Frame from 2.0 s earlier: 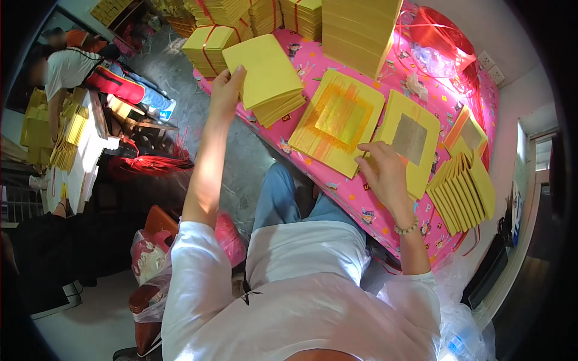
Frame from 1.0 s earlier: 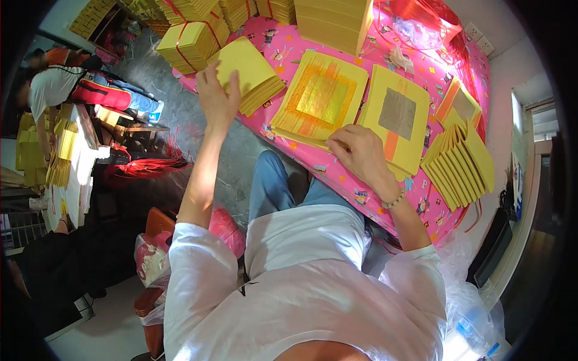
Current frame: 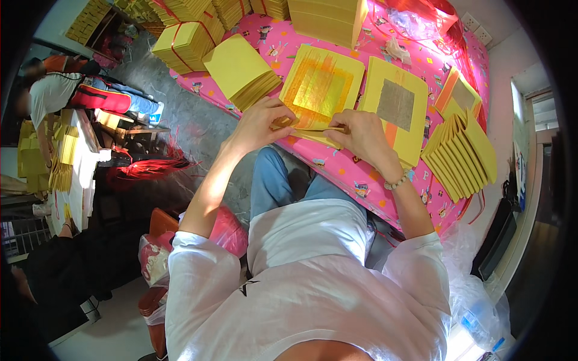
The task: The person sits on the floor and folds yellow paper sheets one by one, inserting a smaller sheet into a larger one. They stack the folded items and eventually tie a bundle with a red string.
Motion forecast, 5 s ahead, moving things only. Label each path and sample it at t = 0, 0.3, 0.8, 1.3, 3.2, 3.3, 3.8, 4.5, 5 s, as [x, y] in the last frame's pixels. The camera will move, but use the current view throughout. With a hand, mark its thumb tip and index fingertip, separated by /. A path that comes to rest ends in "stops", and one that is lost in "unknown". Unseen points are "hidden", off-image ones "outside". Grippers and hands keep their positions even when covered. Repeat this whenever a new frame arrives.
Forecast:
yellow paper sheets with gold foil: [321, 90] [322, 89] [322, 89] [322, 89] [308, 78] [310, 86] [313, 85] [313, 90] [350, 121]
left hand: [291, 131]/[291, 119] [292, 125]/[292, 117] [294, 123]/[290, 117] [292, 125]/[291, 117] [269, 99]/[266, 88] [268, 101]/[261, 84] [269, 102]/[258, 82] [270, 102]/[260, 85] [333, 121]/[331, 92]
right hand: [331, 134]/[338, 128] [330, 134]/[338, 127] [327, 146]/[335, 127] [328, 136]/[340, 125] [365, 69]/[375, 53] [375, 57]/[370, 48] [389, 58]/[361, 57] [390, 66]/[357, 63] [344, 70]/[314, 72]

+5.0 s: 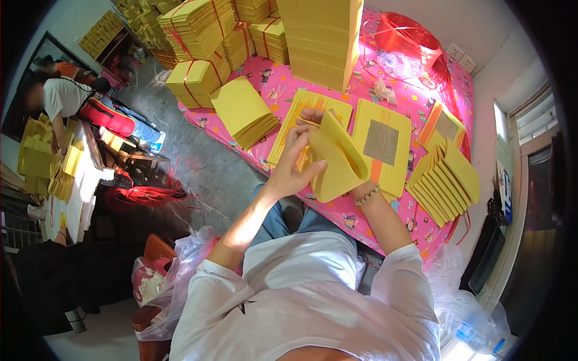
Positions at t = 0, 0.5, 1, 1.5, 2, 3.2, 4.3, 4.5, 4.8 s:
yellow paper sheets with gold foil: [339, 159] [334, 165] [321, 143] [318, 139] [325, 136] [332, 142] [324, 139] stops
left hand: [324, 159]/[322, 134] [327, 163]/[320, 135] [317, 149]/[306, 124] [313, 144]/[303, 120] [313, 130]/[315, 118] [316, 137]/[308, 131] [312, 122]/[317, 117] stops
right hand: [334, 114]/[309, 116] [337, 122]/[319, 122] [327, 159]/[335, 131] [322, 156]/[326, 133] [330, 149]/[331, 132] [330, 157]/[334, 134] [337, 136]/[331, 134] [337, 137]/[331, 133] [337, 142]/[333, 135]

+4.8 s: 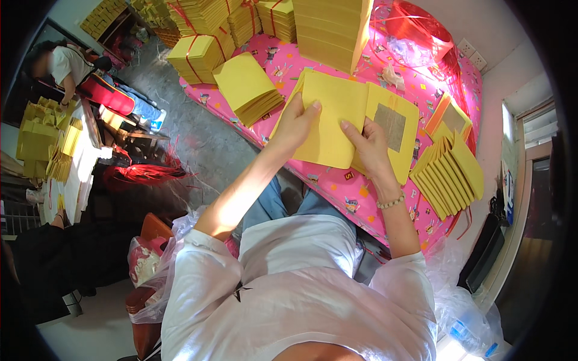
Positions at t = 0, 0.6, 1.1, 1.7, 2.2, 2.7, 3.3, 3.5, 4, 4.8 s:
yellow paper sheets with gold foil: [331, 118] [327, 132] [326, 139] [324, 131] [321, 125] [316, 125] [291, 120] [276, 121] [268, 139] [244, 77]
left hand: [318, 102]/[322, 96] [316, 114]/[316, 104] [314, 124]/[312, 116] [304, 124]/[304, 107] [305, 115]/[305, 98] [301, 108]/[307, 101] [273, 111]/[275, 101] [255, 114]/[257, 102] [250, 132]/[251, 119] [227, 72]/[231, 71]
right hand: [343, 122]/[339, 115] [346, 128]/[339, 121] [360, 118]/[353, 121] [343, 132]/[346, 122] [338, 130]/[335, 125] [336, 136]/[327, 140] [319, 140]/[312, 145] [308, 141]/[303, 144] [297, 132]/[295, 130] [320, 163]/[324, 139]

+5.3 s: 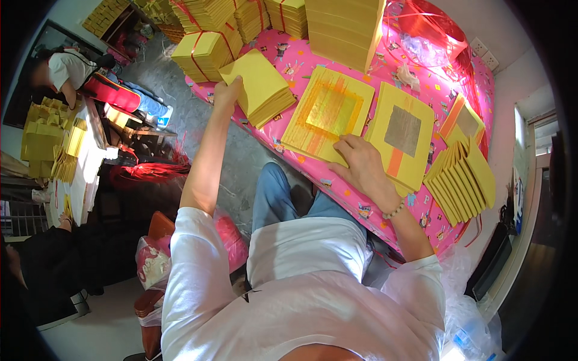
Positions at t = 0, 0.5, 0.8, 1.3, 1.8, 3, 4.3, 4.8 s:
yellow paper sheets with gold foil: [331, 111] [331, 111] [329, 112] [332, 110] [328, 117] [337, 121] [345, 127] [353, 133]
left hand: [240, 75]/[238, 79] [227, 80]/[217, 84] [288, 136]/[284, 118] [312, 150]/[318, 134] [294, 127]/[298, 116] [328, 125]/[325, 103] [333, 110]/[338, 108] [330, 128]/[328, 110]
right hand: [335, 166]/[341, 148] [336, 153]/[340, 152] [337, 153]/[341, 151] [337, 148]/[342, 145] [341, 135]/[371, 89] [345, 125]/[344, 111] [359, 121]/[351, 112] [354, 142]/[357, 120]

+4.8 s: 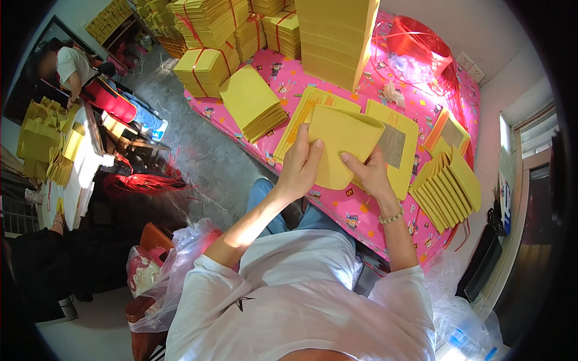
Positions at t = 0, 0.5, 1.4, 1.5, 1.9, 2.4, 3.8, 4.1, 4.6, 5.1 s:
yellow paper sheets with gold foil: [341, 146] [346, 150] [330, 144] [330, 144] [332, 144] [331, 146] [314, 169] [308, 169] [299, 161] [273, 154]
left hand: [320, 141]/[318, 125] [323, 142]/[322, 129] [322, 127]/[324, 127] [322, 127]/[324, 127] [325, 126]/[329, 125] [319, 130]/[322, 114] [298, 154]/[303, 137] [292, 152]/[296, 134] [282, 147]/[286, 134] [256, 146]/[258, 133]
right hand: [342, 155]/[345, 135] [346, 158]/[346, 141] [341, 136]/[336, 130] [342, 136]/[337, 130] [343, 133]/[336, 130] [343, 142]/[337, 133] [338, 159]/[330, 162] [331, 160]/[323, 164] [320, 164]/[314, 168] [301, 171]/[299, 178]

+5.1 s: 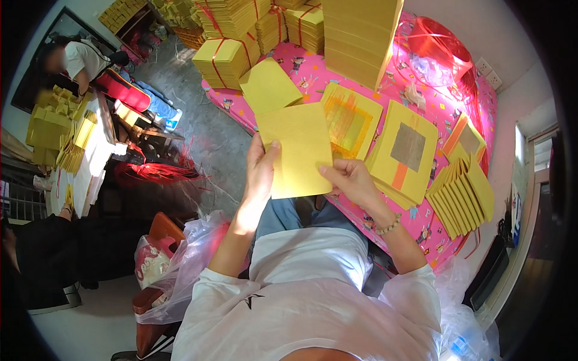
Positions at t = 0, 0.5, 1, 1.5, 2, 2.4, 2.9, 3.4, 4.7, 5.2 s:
yellow paper sheets with gold foil: [295, 151] [272, 134] [266, 86] stops
yellow paper sheets with gold foil: [348, 124] [348, 124] [348, 124] [348, 124] [346, 129] [349, 127] [350, 134] [360, 135] [359, 144] [363, 144]
left hand: [277, 141]/[279, 128] [251, 130]/[252, 118] [252, 83]/[254, 81] [252, 86]/[238, 88] [310, 155]/[311, 138] [322, 162]/[329, 150] [315, 139]/[322, 125] [331, 141]/[330, 125] [346, 129]/[353, 125] [345, 132]/[350, 125]
right hand: [322, 169]/[319, 176] [310, 162]/[305, 160] [345, 174]/[350, 156] [346, 174]/[352, 172] [349, 165]/[352, 167] [349, 164]/[353, 162] [353, 144]/[382, 109] [346, 160]/[352, 127] [362, 138]/[361, 127] [360, 144]/[365, 130]

